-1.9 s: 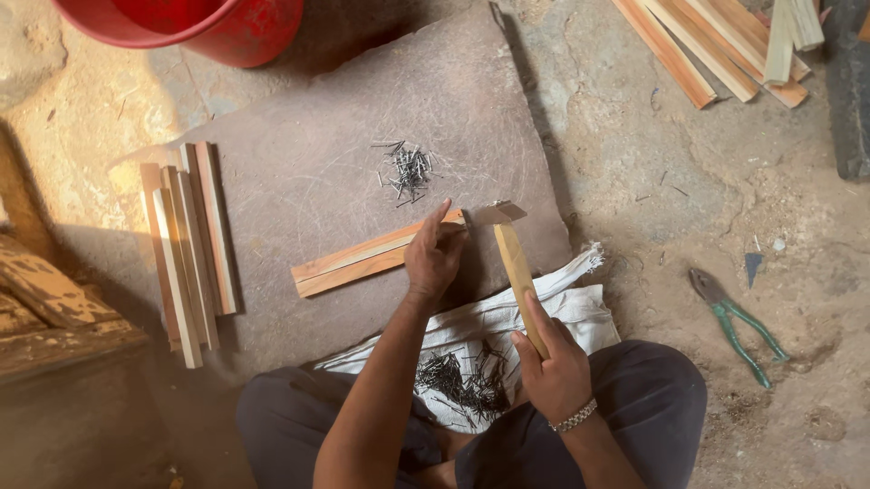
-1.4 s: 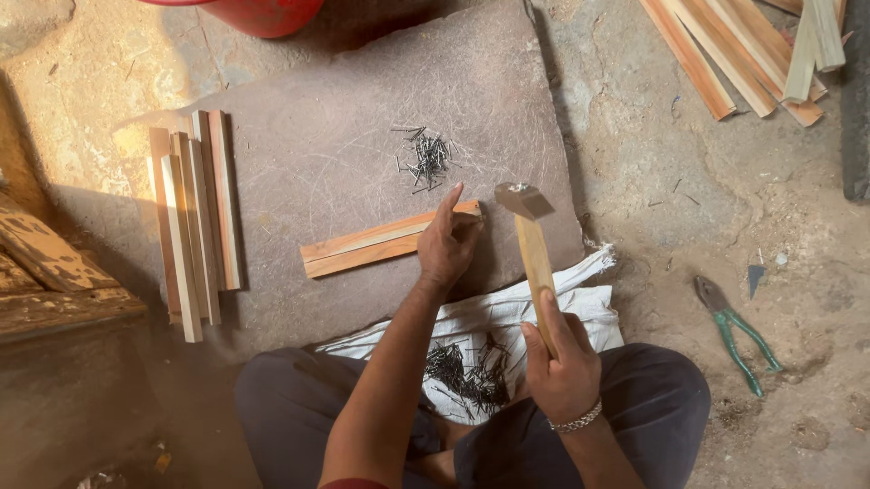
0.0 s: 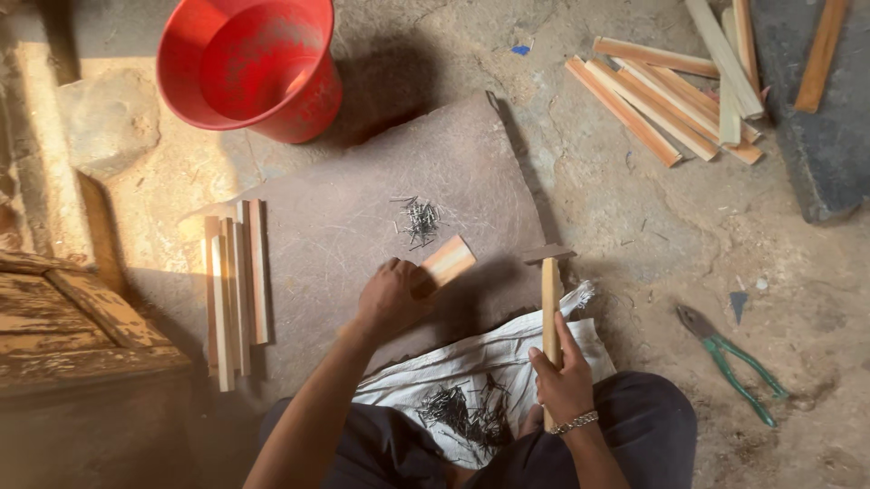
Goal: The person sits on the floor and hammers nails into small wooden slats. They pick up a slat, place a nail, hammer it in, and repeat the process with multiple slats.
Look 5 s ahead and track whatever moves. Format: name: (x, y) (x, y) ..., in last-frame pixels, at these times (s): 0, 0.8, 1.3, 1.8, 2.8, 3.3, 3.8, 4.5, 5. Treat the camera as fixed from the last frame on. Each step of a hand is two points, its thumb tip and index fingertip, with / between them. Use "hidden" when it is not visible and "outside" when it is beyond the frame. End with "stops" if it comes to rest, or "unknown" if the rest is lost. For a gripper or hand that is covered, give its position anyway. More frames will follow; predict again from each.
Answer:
wooden-handled hammer: (551, 315) (546, 310) (544, 312) (508, 307) (519, 292) (519, 301) (521, 297) (481, 276) (488, 271)
joined orange and pale wooden slats: (421, 277) (377, 300) (378, 298) (388, 292) (391, 287) (383, 295) (380, 290) stops
left hand: (425, 305)/(406, 269) (352, 286)/(334, 331) (399, 309)/(395, 274) (413, 299)/(404, 266) (413, 229)/(408, 235) (451, 255)/(451, 251) (448, 251)/(449, 245) (455, 256)/(425, 220) (453, 258)/(419, 222)
right hand: (529, 347)/(557, 308) (527, 345)/(553, 306) (526, 346)/(551, 307) (503, 354)/(517, 310) (510, 336)/(528, 293) (511, 345)/(529, 302) (511, 342)/(530, 302) (490, 329)/(495, 285) (490, 329)/(497, 290)

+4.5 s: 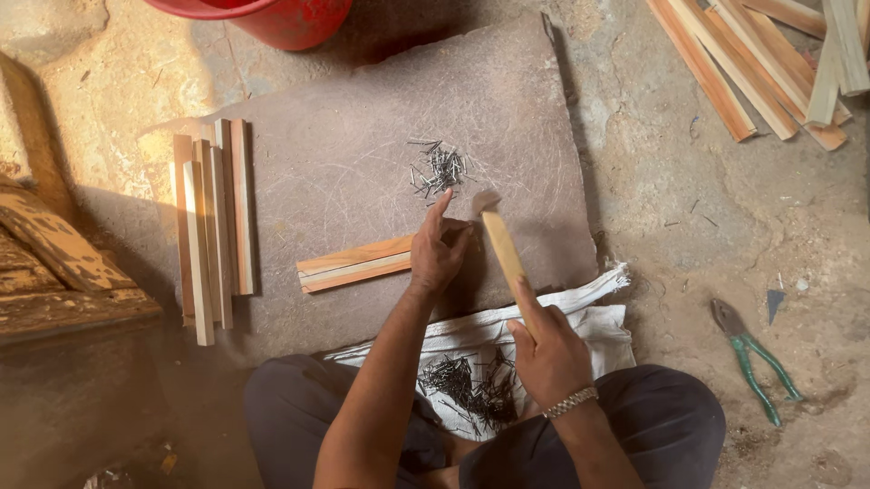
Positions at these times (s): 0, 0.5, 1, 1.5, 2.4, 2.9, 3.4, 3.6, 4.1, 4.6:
wooden-handled hammer: (508, 264) (521, 260) (544, 298) (545, 289) (544, 298) (545, 294) (516, 293) (514, 288) (537, 290) (544, 304)
left hand: (472, 232)/(444, 188) (470, 234)/(437, 189) (445, 211)/(437, 198) (417, 192)/(411, 203) (469, 245)/(467, 239) (468, 245)/(468, 242) (476, 250)/(456, 212) (476, 247)/(454, 208) (473, 248)/(449, 206) (452, 264)/(438, 224)
right hand: (513, 323)/(524, 275) (515, 324)/(531, 284) (533, 354)/(553, 310) (529, 342)/(553, 299) (529, 340)/(553, 297) (528, 341)/(554, 298) (512, 350)/(525, 309) (513, 346)/(524, 302) (526, 350)/(545, 318) (522, 342)/(553, 303)

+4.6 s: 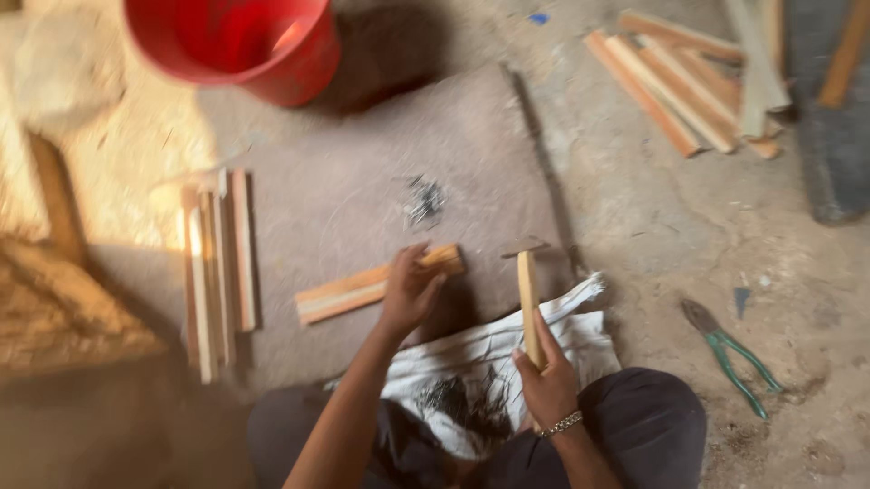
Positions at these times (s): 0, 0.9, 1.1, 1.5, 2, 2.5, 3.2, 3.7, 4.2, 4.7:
wooden-handled hammer: (530, 307) (582, 303) (585, 303) (595, 306) (607, 302) (598, 297) stops
joined orange and pale wooden slats: (379, 284) (703, 45) (759, 15) stops
pale wooden slat: (201, 299) (201, 299) (201, 299) (201, 299) (191, 284) (209, 275) (413, 266) (422, 286) stops
left hand: (441, 277)/(424, 240) (700, 76)/(658, 83) (660, 147)/(636, 126) (298, 273)/(266, 258) (241, 280)/(211, 287) (247, 291)/(254, 296) (398, 284)/(392, 261) (383, 318)/(382, 305) (393, 302)/(389, 287) (362, 277)/(358, 275)
right hand: (512, 345)/(538, 306) (564, 311)/(590, 300) (567, 308)/(592, 298) (575, 319)/(599, 303) (591, 315)/(603, 295) (582, 305)/(594, 289) (583, 308)/(600, 287) (580, 305)/(591, 289) stops

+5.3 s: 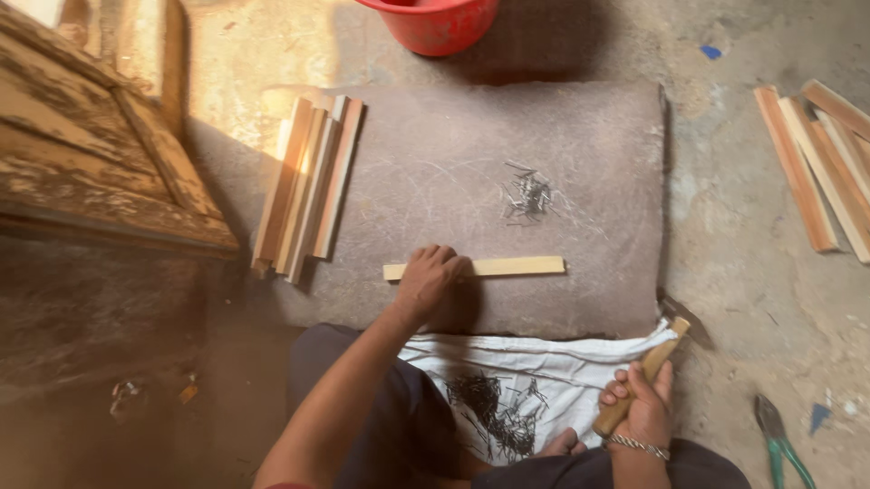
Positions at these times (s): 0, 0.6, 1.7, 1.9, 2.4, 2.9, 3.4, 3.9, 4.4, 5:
wooden-handled hammer: (652, 364) (647, 371) (645, 360) (647, 354) (610, 328) (581, 328) (604, 323) (611, 319) (606, 326) (609, 326)
pale wooden slat: (474, 268) (466, 256) (466, 256) (465, 249) (468, 251) (466, 251) (466, 247) (469, 244) (469, 244) (463, 253)
orange-striped wooden slat: (339, 178) (341, 169) (470, 276) (465, 276) (470, 266) (468, 266) (467, 264) (468, 261) (468, 261) (463, 268)
left hand: (461, 269)/(465, 255) (340, 218)/(319, 210) (420, 290)/(423, 279) (452, 293)/(437, 247) (466, 275)/(473, 241) (464, 273)/(475, 241) (467, 280)/(472, 238) (511, 195)/(498, 200) (514, 245)/(509, 230) (539, 247)/(549, 243)
right hand: (634, 364)/(656, 349) (627, 370)/(643, 358) (631, 358)/(651, 344) (629, 356)/(657, 344) (588, 363)/(617, 331) (570, 360)/(589, 325) (589, 353)/(614, 321) (595, 349)/(617, 319) (589, 354)/(610, 325) (592, 357)/(614, 324)

